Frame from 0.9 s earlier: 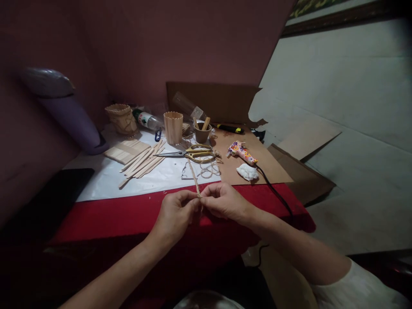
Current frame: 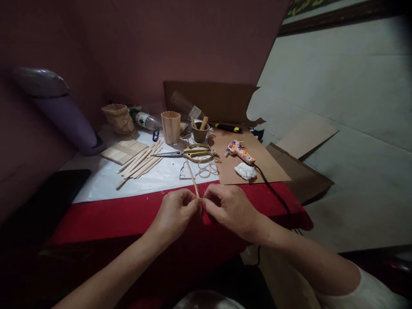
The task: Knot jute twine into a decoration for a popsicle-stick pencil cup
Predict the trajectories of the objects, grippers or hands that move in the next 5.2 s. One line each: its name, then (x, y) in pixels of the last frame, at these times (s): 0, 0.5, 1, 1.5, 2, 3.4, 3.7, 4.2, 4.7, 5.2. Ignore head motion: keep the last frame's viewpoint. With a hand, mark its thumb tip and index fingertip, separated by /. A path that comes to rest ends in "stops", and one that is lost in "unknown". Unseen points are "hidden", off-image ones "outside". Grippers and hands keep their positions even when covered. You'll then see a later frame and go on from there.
left hand: (201, 200)/(198, 209) (202, 194)/(198, 203) (205, 197)/(199, 205) (193, 203)/(195, 208) (194, 216)/(200, 214) (200, 201)/(197, 209) stops
right hand: (206, 199)/(206, 204) (202, 210)/(198, 205) (213, 195)/(206, 195) (197, 199)/(201, 209) (194, 203)/(201, 207) (204, 200)/(202, 204) (204, 198)/(205, 202) (202, 205)/(202, 208) (202, 218)/(196, 208) (202, 203)/(198, 206)

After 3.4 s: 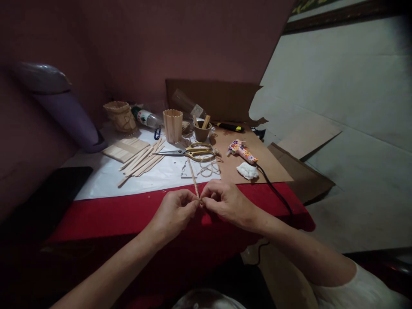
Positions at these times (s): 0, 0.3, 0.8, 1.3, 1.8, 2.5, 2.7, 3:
left hand: (202, 200)/(198, 208) (203, 198)/(197, 208) (204, 196)/(196, 207) (203, 196)/(196, 203) (203, 199)/(198, 205) (196, 204)/(194, 210) (194, 208)/(197, 210) (195, 221)/(201, 215)
right hand: (206, 200)/(204, 203) (206, 197)/(207, 201) (204, 204)/(203, 207) (203, 217)/(198, 207) (203, 202)/(200, 206) (195, 199)/(201, 209) (193, 201)/(200, 210) (195, 203)/(202, 208)

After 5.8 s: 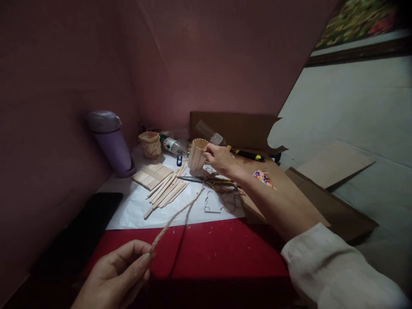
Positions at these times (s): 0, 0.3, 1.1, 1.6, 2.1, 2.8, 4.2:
braided jute twine: (178, 214) (174, 202) (197, 141) (192, 169) (209, 193) (209, 198) (206, 192)
plain popsicle-stick cup: (198, 155) (213, 184) (207, 195) stops
left hand: (159, 253)/(151, 255) (152, 237)/(147, 232) (189, 153)/(187, 151) (169, 171)/(165, 174) (197, 206)/(195, 209) (211, 208)/(208, 212) (199, 210)/(203, 207)
right hand: (204, 153)/(204, 155) (225, 179)/(228, 184) (194, 164)/(185, 158) (216, 169)/(219, 173) (222, 192)/(223, 194) (217, 204)/(218, 208) (216, 199)/(215, 198)

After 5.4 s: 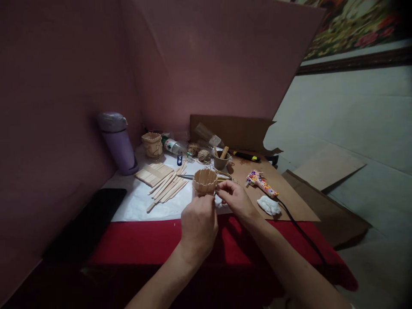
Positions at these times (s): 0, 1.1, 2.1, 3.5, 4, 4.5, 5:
braided jute twine: (204, 191) (209, 192) (211, 174) (212, 170) stops
left hand: (210, 204)/(214, 206) (229, 208)/(232, 207) (191, 197)/(192, 199) (182, 173)/(178, 176) (182, 174)/(179, 179) (178, 170)/(176, 180) (179, 172)/(176, 181)
right hand: (215, 190)/(218, 191) (215, 185)/(217, 185) (236, 175)/(235, 169) unknown

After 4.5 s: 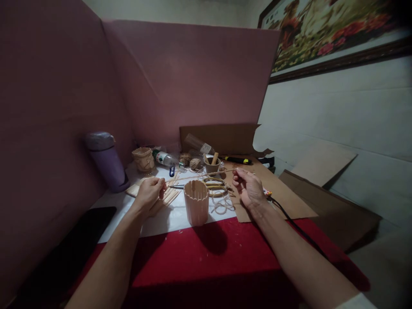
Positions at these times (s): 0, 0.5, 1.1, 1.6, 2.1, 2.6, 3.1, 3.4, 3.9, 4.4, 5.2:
braided jute twine: (201, 176) (200, 176) (211, 190) (209, 178) (201, 179) (186, 182) (177, 200) (177, 205) (192, 191) (195, 192) (197, 190)
plain popsicle-stick cup: (197, 203) (197, 203) (197, 203) (197, 203) (197, 203) (197, 203) (199, 196) (200, 191) stops
left hand: (167, 180)/(166, 191) (168, 182)/(166, 192) (164, 186)/(160, 194) (196, 210)/(192, 173) (199, 183)/(200, 180) (189, 175)/(190, 180) (184, 175)/(181, 180) (187, 179)/(185, 185) (196, 188)/(194, 191) stops

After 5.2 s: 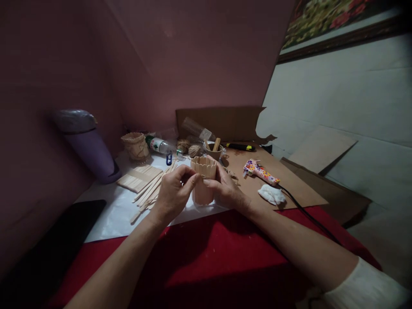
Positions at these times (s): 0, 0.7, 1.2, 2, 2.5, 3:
right hand: (204, 181)/(205, 155) (200, 189)/(205, 154) (200, 191)/(209, 153) stops

